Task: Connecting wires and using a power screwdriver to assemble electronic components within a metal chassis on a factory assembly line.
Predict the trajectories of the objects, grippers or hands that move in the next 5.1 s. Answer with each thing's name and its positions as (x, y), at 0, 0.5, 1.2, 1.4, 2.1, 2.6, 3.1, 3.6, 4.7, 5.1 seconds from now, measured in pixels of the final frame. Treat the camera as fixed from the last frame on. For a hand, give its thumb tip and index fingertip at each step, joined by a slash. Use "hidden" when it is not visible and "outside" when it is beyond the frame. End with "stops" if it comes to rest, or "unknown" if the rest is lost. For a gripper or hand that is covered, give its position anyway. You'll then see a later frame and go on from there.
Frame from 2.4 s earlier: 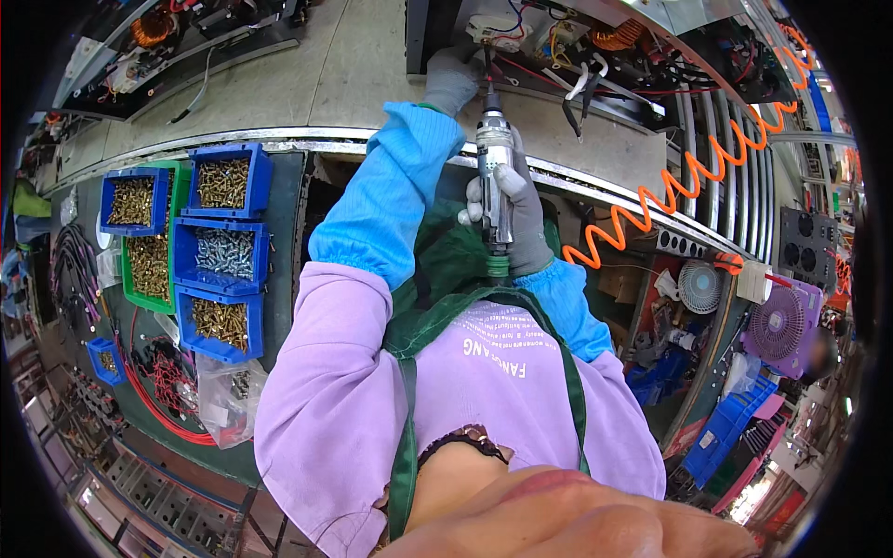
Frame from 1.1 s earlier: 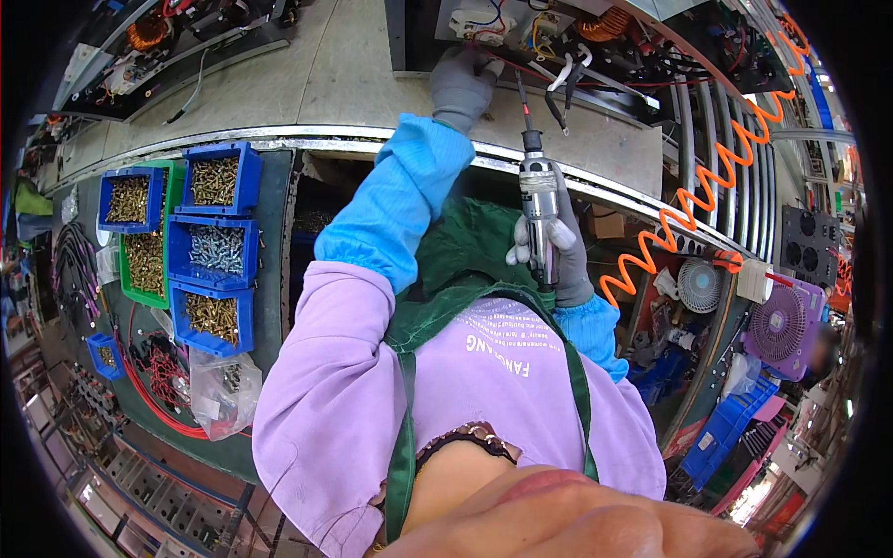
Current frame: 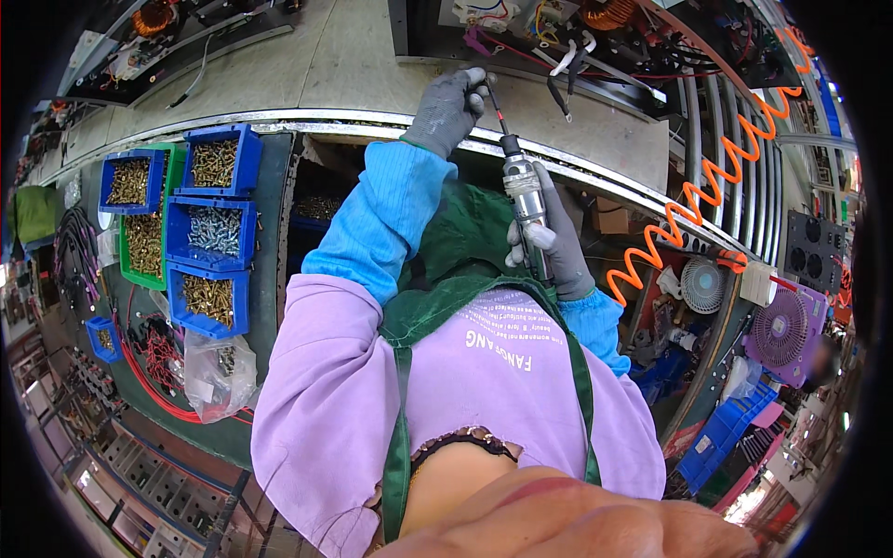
silver pneumatic screwdriver: (523, 193) (523, 193) (525, 189) (527, 187) (531, 181) (536, 188) (530, 165) (524, 155) (527, 152) (521, 145)
orange coiled air hose: (709, 188) (709, 185) (708, 181) (709, 178) (711, 178) (711, 185) (708, 178) (704, 172) (697, 172) (695, 176)
brass screw: (487, 77) (488, 76) (482, 68) (485, 69) (498, 73) (508, 76) (499, 50) (494, 46) (498, 45) (499, 33)
left hand: (473, 71)/(481, 74) (473, 67)/(484, 73) (476, 62)/(486, 65) (478, 59)/(489, 62) outside/(533, 2) (489, 28)/(476, 19) (492, 33)/(483, 23) (487, 33)/(479, 25) (491, 35)/(479, 27) (490, 28)/(480, 19)
right hand: (533, 229)/(535, 169) (534, 232)/(534, 170) (545, 232)/(531, 169) (545, 229)/(534, 165) (547, 216)/(538, 161) (551, 221)/(544, 167) (542, 196)/(538, 148) (534, 187)/(532, 138) (533, 186)/(530, 134) (514, 179)/(527, 127)

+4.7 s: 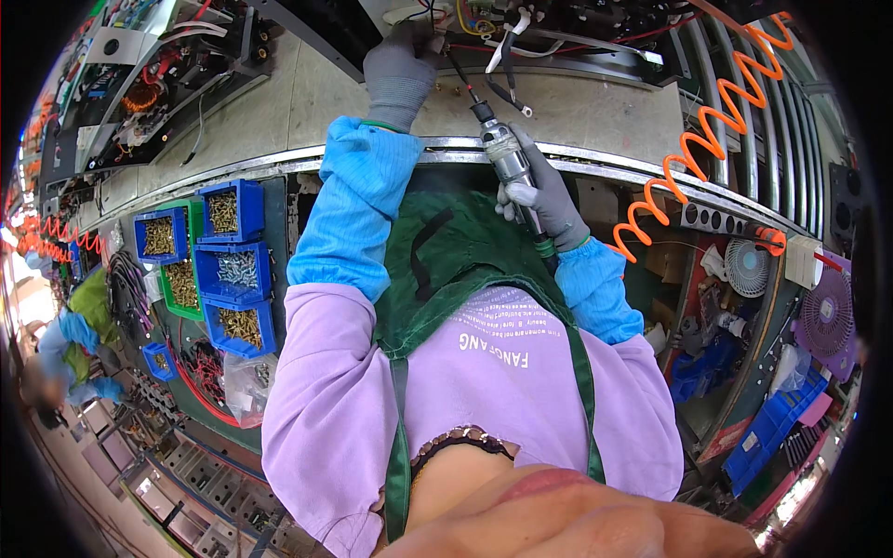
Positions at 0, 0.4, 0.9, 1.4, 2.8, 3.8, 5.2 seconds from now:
silver pneumatic screwdriver: (505, 153) (495, 148) (493, 149) (487, 149) (460, 153) (464, 149) (489, 184)
orange coiled air hose: (705, 142) (701, 148) (701, 151) (695, 153) (678, 127) (692, 128) (713, 160)
left hand: (441, 38)/(428, 33) (434, 32)/(424, 25) (436, 36)/(425, 31) (430, 44)/(423, 32) (450, 42)/(407, 22) (450, 44)/(417, 29) (423, 61)/(435, 66)
right hand: (511, 190)/(510, 131) (489, 187)/(502, 125) (487, 189)/(502, 127) (482, 182)/(495, 125) (463, 155)/(459, 125) (460, 160)/(470, 121) (494, 241)/(503, 157)

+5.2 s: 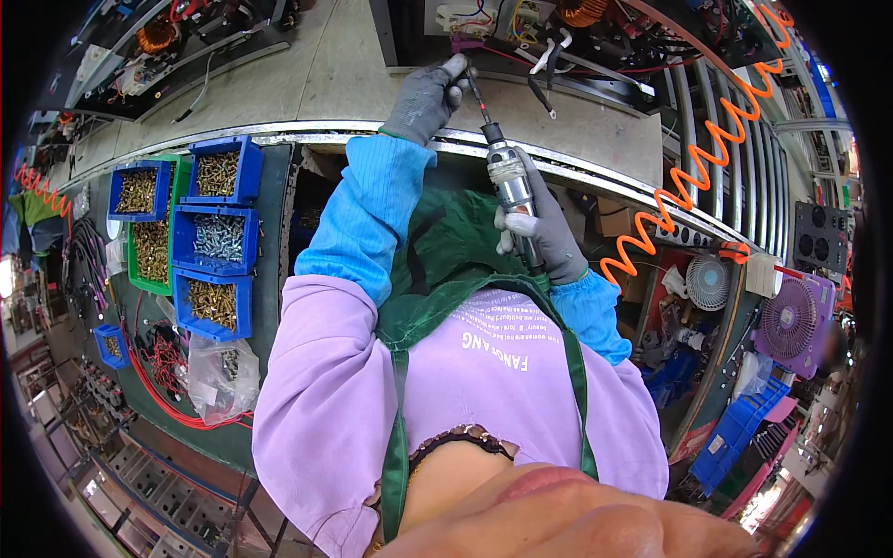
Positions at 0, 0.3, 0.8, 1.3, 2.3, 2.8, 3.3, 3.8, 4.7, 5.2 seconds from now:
silver pneumatic screwdriver: (508, 174) (515, 184) (529, 180) (523, 179) (513, 160) (506, 155) (499, 154) (485, 144) (485, 141) (484, 137)
orange coiled air hose: (702, 167) (695, 166) (700, 164) (699, 157) (695, 157) (693, 161) (682, 160) (678, 163) stops
brass screw: (466, 67) (468, 63) (477, 20) (461, 21) (470, 43) (460, 41) hidden hidden hidden hidden
left hand: (455, 58)/(463, 65) (464, 57)/(477, 59) (526, 86)/(533, 83) (501, 30)/(495, 17) (457, 11)/(460, 15) (452, 17)/(455, 21) (458, 21)/(471, 29) (455, 16)/(450, 8) (480, 37)/(468, 24) (463, 27)/(454, 0)
right hand: (513, 224)/(518, 154) (527, 234)/(516, 161) (549, 250)/(530, 156) (548, 251)/(525, 154) (524, 202)/(518, 139) (521, 195)/(510, 136) (513, 183)/(498, 131) (479, 164)/(495, 108) (491, 152)/(494, 106) (487, 153)/(494, 105)

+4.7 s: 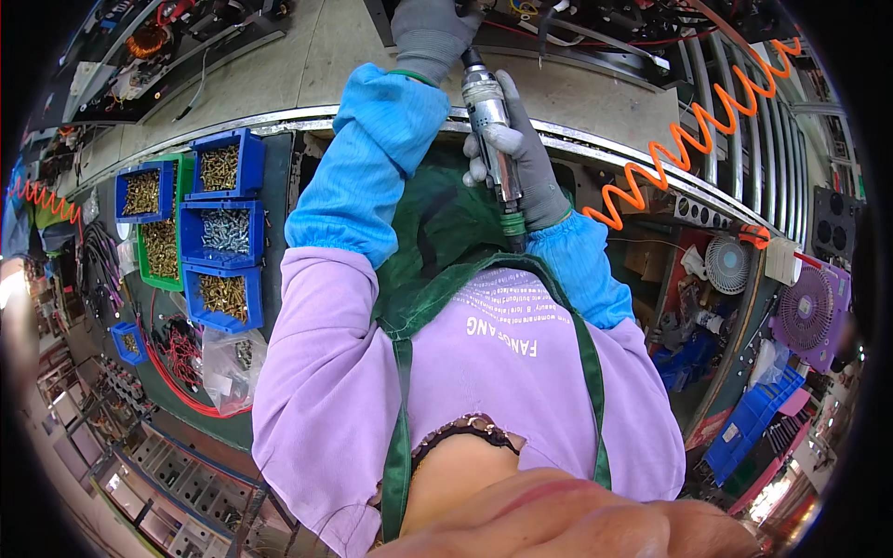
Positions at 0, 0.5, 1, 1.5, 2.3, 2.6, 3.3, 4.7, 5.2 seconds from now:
silver pneumatic screwdriver: (488, 119) (487, 115) (482, 116) (472, 115) (454, 115) (458, 113) (450, 110) (468, 112) (472, 110)
orange coiled air hose: (694, 139) (690, 140) (686, 135) (685, 141) (657, 149) (647, 152) (650, 148) (677, 142) (683, 139)
left hand: (478, 11)/outside (459, 2)/outside (471, 4)/outside outside outside outside outside outside (429, 29)/(423, 22)
right hand: (494, 130)/(497, 81) (491, 132)/(497, 81) (488, 133)/(494, 82) (466, 141)/(487, 87) (436, 135)/(469, 84) (445, 129)/(473, 81) (447, 118)/(469, 78) (457, 123)/(482, 78) (466, 115)/(489, 78)

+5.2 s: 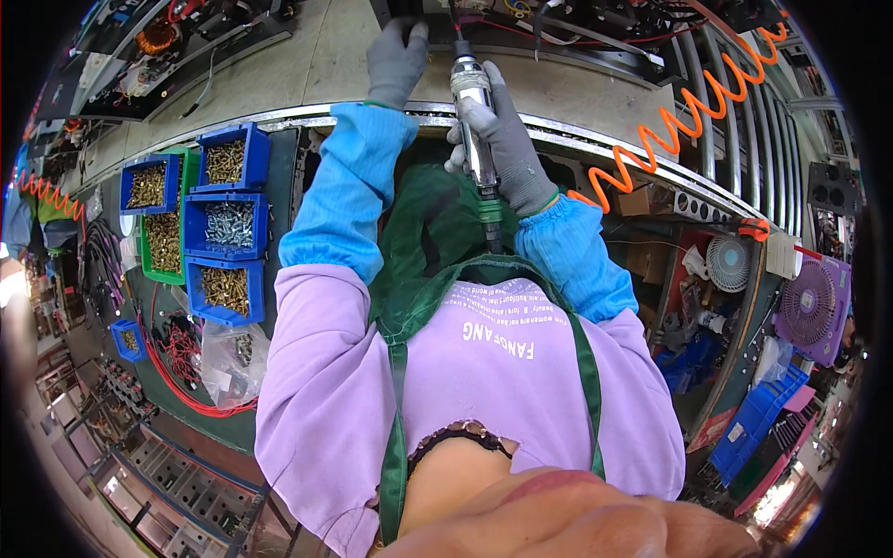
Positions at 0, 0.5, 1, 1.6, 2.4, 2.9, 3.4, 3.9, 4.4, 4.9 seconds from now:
silver pneumatic screwdriver: (473, 105) (497, 142) (498, 148) (506, 153) (549, 151) (603, 157) (602, 184) (596, 196) (573, 187) (564, 173)
orange coiled air hose: (677, 128) (696, 141) (698, 145) (703, 144) (708, 143) (710, 144) (716, 155) (716, 157) (716, 166) (712, 167)
yellow wire: hidden (507, 2) (507, 2) (507, 2) (497, 5) (490, 7) (495, 10) (505, 11) (486, 24) (488, 23)
brass screw: hidden hidden (445, 46) (447, 40) (504, 14) (584, 7) (585, 44) (568, 60) (527, 63) (530, 59)
left hand: (431, 30)/(425, 25) (429, 56)/(422, 55) (438, 40)/(446, 56) (442, 30)/(457, 39) (481, 13)/(496, 20) (494, 27)/(495, 25) (492, 31)/(492, 20) (526, 39)/(528, 36) (509, 41)/(502, 34) (511, 48)/(503, 40)
right hand: (467, 108)/(489, 76) (503, 178)/(508, 124) (504, 193)/(507, 129) (526, 199)/(511, 131) (563, 208)/(557, 129) (615, 215)/(612, 132) (612, 240)/(613, 162) (608, 251)/(605, 173) (586, 241)/(580, 165) (572, 217)/(569, 157)

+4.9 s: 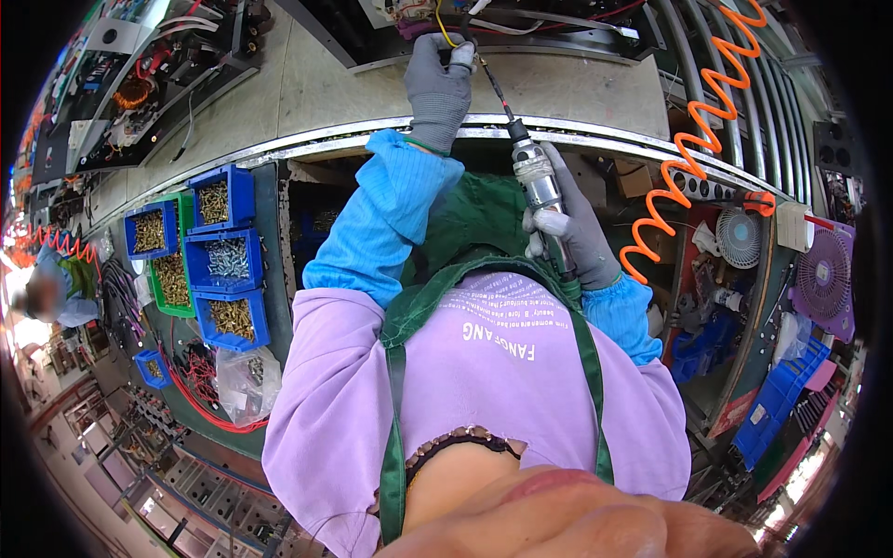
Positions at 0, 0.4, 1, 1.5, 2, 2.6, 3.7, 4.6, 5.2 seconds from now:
silver pneumatic screwdriver: (534, 173) (532, 173) (516, 166) (498, 154) (472, 122) (462, 121) (459, 120) (519, 169) (518, 168)
orange coiled air hose: (698, 146) (696, 146) (688, 143) (678, 138) (663, 125) (656, 115) (663, 113) (691, 123) (697, 119)
yellow wire: (441, 25) (438, 30) (426, 33) (416, 30) (418, 21) (421, 10) hidden hidden hidden
brass screw: (481, 59) (473, 59) (463, 58) hidden hidden hidden hidden hidden hidden
left hand: (467, 47)/(458, 41) (462, 47)/(451, 44) (450, 44)/(447, 39) (439, 42)/(442, 38) (419, 14)/(413, 1) (423, 12)/outside (422, 4)/outside (428, 81)/(422, 68) (250, 103)/(244, 103)
right hand: (542, 221)/(542, 153) (543, 225)/(540, 151) (527, 212)/(524, 145) (510, 191)/(505, 135) (471, 148)/(484, 89) (472, 125)/(470, 89) (458, 125)/(465, 89) (519, 177)/(517, 147) (515, 177)/(520, 144)

